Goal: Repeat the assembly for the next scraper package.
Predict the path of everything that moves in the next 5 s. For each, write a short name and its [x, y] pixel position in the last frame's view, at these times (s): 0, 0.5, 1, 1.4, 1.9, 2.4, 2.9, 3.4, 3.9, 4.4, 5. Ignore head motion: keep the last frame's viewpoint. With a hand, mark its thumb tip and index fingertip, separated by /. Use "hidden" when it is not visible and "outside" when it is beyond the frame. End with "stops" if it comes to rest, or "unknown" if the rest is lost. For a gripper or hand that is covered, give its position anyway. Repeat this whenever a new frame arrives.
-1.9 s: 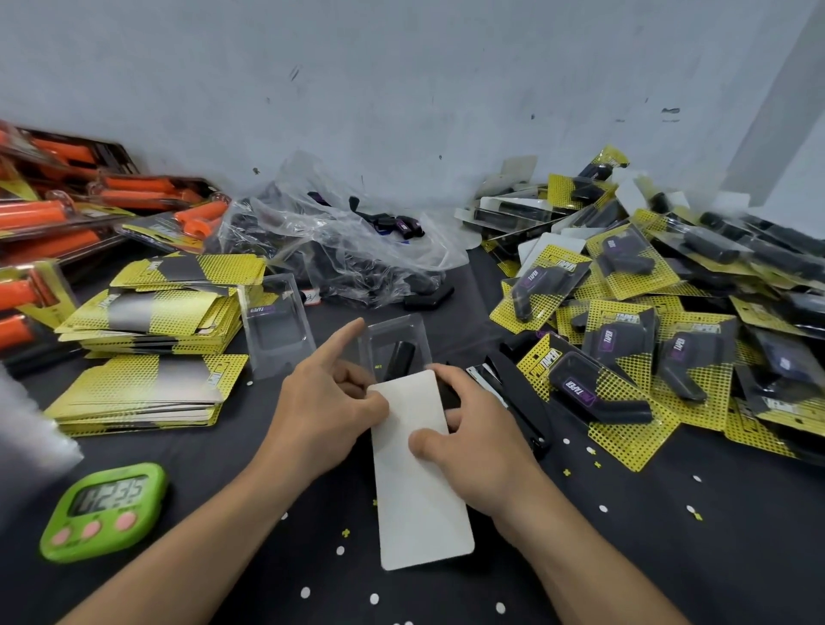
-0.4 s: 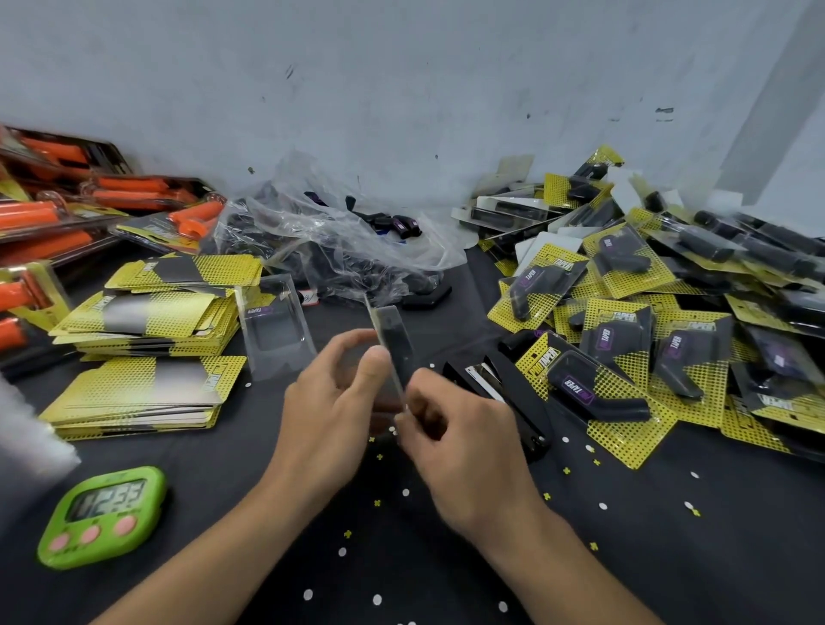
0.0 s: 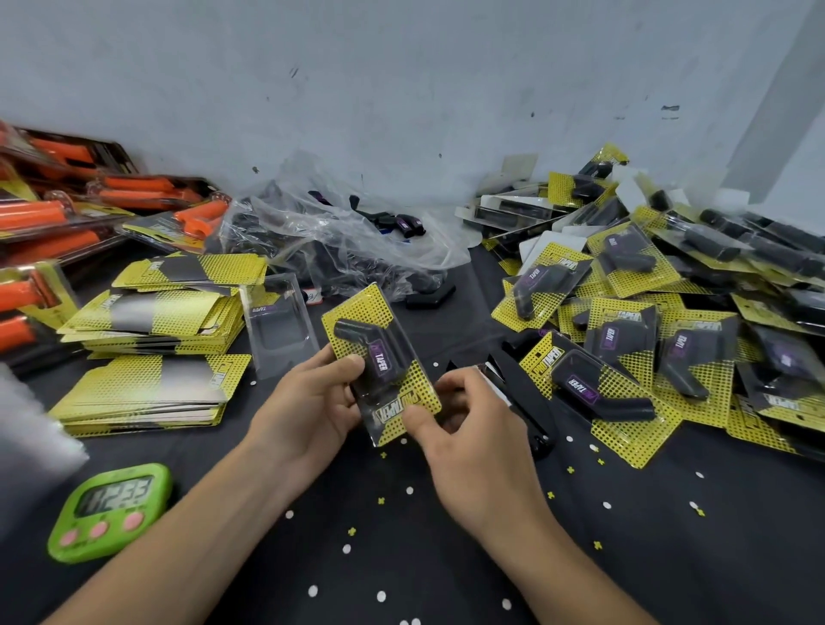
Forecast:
yellow carded scraper blister package: [380, 365] [372, 366] [352, 357] [346, 353] [339, 339] [352, 339] [364, 347] [367, 351] [367, 361] [680, 207] [746, 290]
black stapler: [522, 399] [522, 399] [477, 381] [455, 412] [435, 419] [424, 426] [424, 424] [433, 428] [477, 384] [476, 427] [476, 427]
left hand: [368, 365]/[378, 338] [367, 384]/[371, 337] [347, 373]/[348, 330] [342, 368]/[339, 329] [329, 364]/[331, 325] [344, 366]/[347, 324] [358, 367]/[361, 328] [360, 366]/[360, 330] [346, 377]/[362, 334] [346, 350]/[376, 321] [366, 378]/[380, 370]
right hand: [404, 403]/[429, 397] [435, 390]/[433, 375] [457, 401]/[498, 330] [429, 390]/[430, 370] [401, 456]/[421, 417] [391, 451]/[394, 420] [392, 429]/[393, 406] [402, 408]/[400, 416] [442, 370]/[459, 330] [562, 281]/[497, 315] [449, 358]/[443, 381]

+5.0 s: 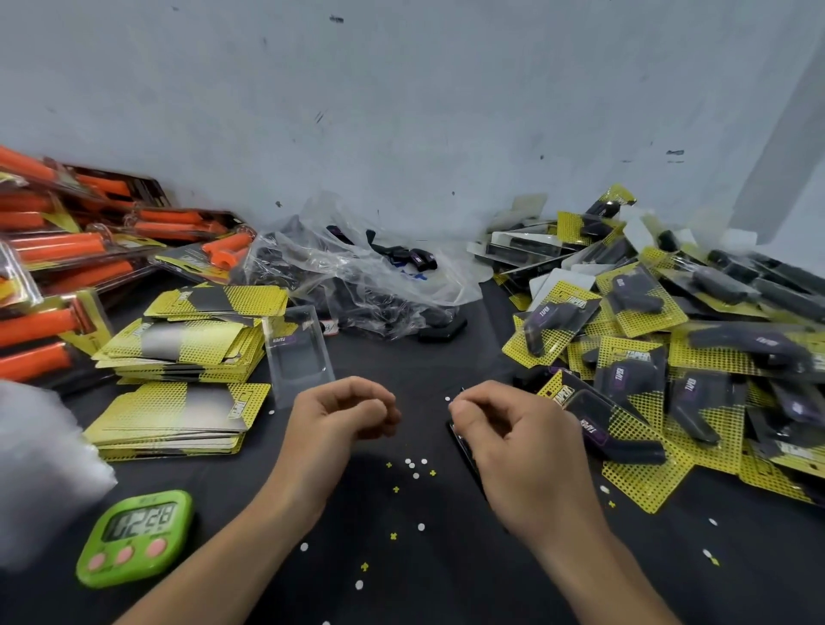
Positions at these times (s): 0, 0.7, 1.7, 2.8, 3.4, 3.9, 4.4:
yellow carded scraper blister package: [745, 345] [766, 344] [495, 351] [459, 396] [455, 392] [445, 404] [420, 432]
left hand: [382, 414]/[395, 407] [461, 389]/[487, 364] [467, 377]/[463, 338] [481, 387]/[477, 358] [457, 360]/[461, 393] [443, 402]/[449, 399] [443, 434]/[423, 410]
right hand: [462, 398]/[456, 420] [721, 372]/[694, 327] [529, 379]/[552, 286] [490, 388]/[477, 378] [480, 387]/[479, 381] [472, 399]/[466, 393] [457, 415]/[450, 423]

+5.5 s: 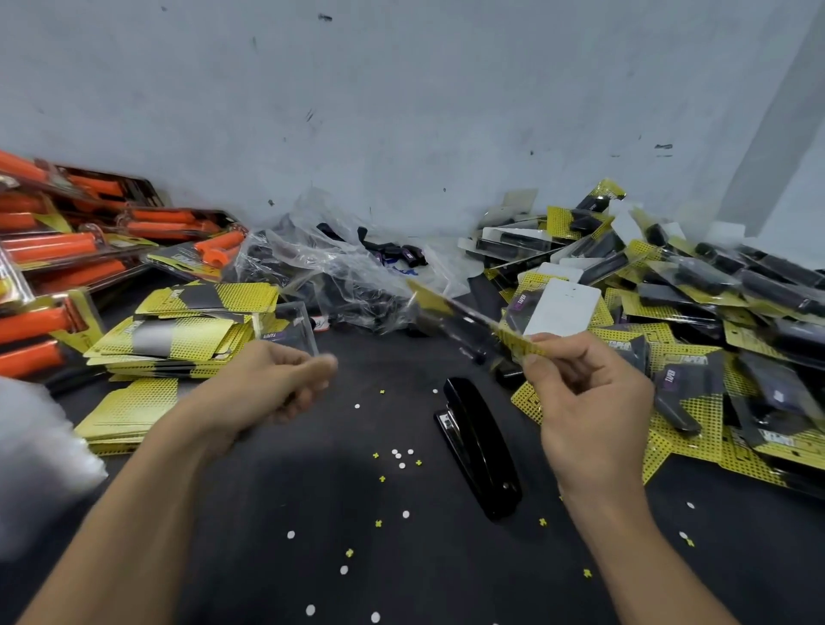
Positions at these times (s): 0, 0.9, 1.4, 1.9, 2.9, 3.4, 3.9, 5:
yellow carded scraper blister package: [474, 329] [477, 333] [656, 263] stops
stack of clear blister shells: [41, 461] [41, 461] [41, 461] hidden hidden [363, 366] stops
left hand: [343, 363]/[321, 404] [333, 312]/[373, 325] unknown
right hand: [522, 354]/[524, 350] [521, 375]/[522, 368] unknown

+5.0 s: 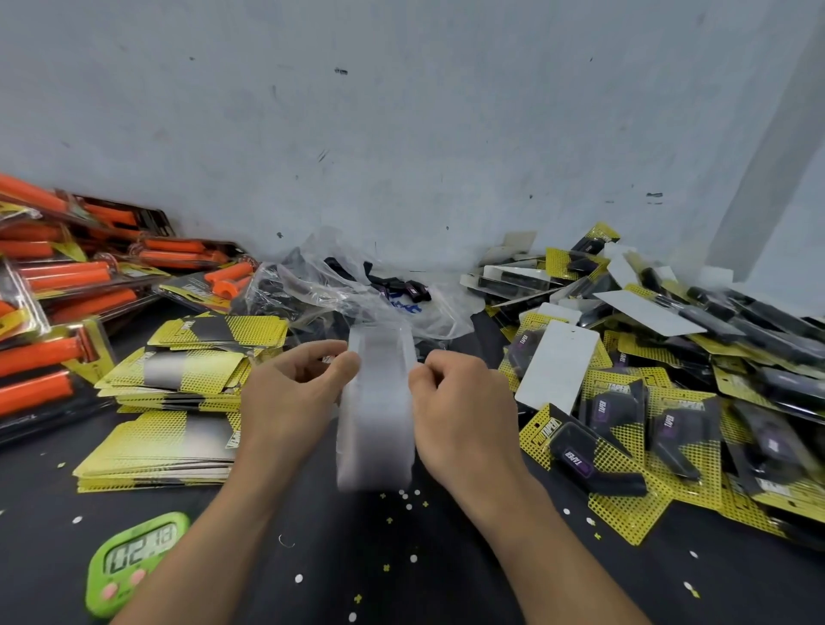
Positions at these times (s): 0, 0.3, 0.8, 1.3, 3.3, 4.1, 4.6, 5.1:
stack of clear blister shells: [378, 406] [378, 410] [375, 380] stops
clear blister shell: hidden [420, 321] [466, 398] [382, 564] [352, 519] stops
black angled scraper: hidden hidden hidden hidden hidden hidden [268, 325] [383, 470]
left hand: [354, 353]/[352, 342] [345, 368]/[338, 327] [403, 441]/[382, 364] [277, 400]/[299, 391] unknown
right hand: [425, 359]/[439, 401] [459, 338]/[448, 383] [520, 417]/[514, 450] [418, 527]/[429, 526] unknown

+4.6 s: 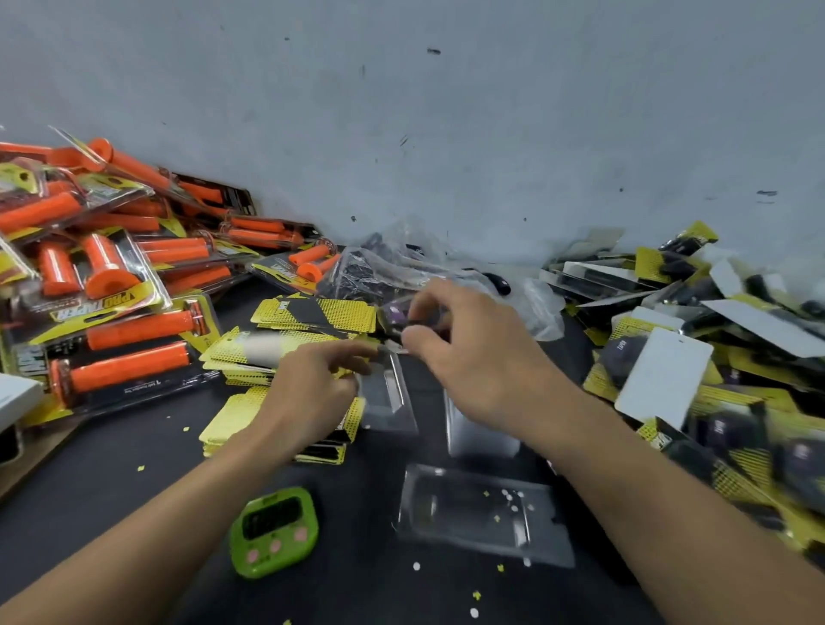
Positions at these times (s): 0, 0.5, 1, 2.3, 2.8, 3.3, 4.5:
clear blister shell: [482, 514] [482, 514] [482, 514] [482, 514] [482, 514] [482, 514] [452, 488]
black angled scraper: [402, 317] [526, 476] [490, 481] [452, 516] [499, 480] [431, 501] [431, 492]
yellow backing card with white back: hidden hidden hidden [323, 426] [308, 396] [315, 405] [516, 516]
left hand: [343, 384]/[387, 363] [520, 542]/[546, 453] [461, 448]/[490, 456] [309, 444]/[325, 427] [298, 372]/[298, 367] [322, 394]/[332, 388] [406, 447]/[414, 384]
right hand: [401, 331]/[406, 329] [550, 468]/[565, 448] [494, 504]/[491, 473] [462, 502]/[462, 491] [510, 465]/[487, 467] [469, 490]/[439, 524] [577, 535]/[561, 524]

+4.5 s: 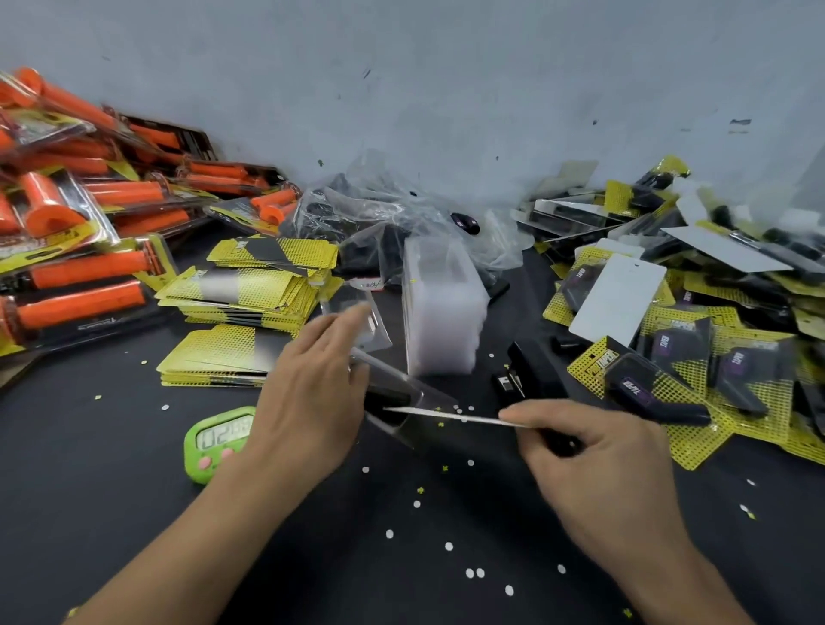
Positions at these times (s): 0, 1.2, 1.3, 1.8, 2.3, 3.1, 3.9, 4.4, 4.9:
clear blister shell: [400, 397] [384, 389] [384, 390] [376, 378] [377, 382] [375, 378] [380, 365] [388, 358] [387, 356]
black angled scraper: [384, 406] [377, 370] [378, 371] [368, 371] [373, 375] [375, 371] [380, 363] [385, 359] [382, 357]
yellow backing card with white back: [458, 416] [429, 442] [431, 442] [435, 438] [448, 433] [426, 436] [416, 440] [413, 433] [409, 425]
left hand: [359, 366]/[365, 305] [376, 404]/[337, 346] [375, 417]/[341, 346] [352, 394]/[338, 352] [362, 396]/[349, 361] [377, 402]/[355, 372] [374, 411]/[352, 345] [382, 416]/[354, 324] [382, 407]/[355, 325]
right hand: [516, 431]/[496, 418] [437, 501]/[422, 412] [434, 500]/[423, 411] [435, 492]/[433, 409] [446, 475]/[440, 419] [418, 485]/[443, 440] [399, 470]/[400, 389] [397, 455]/[399, 388] [398, 452]/[399, 389]

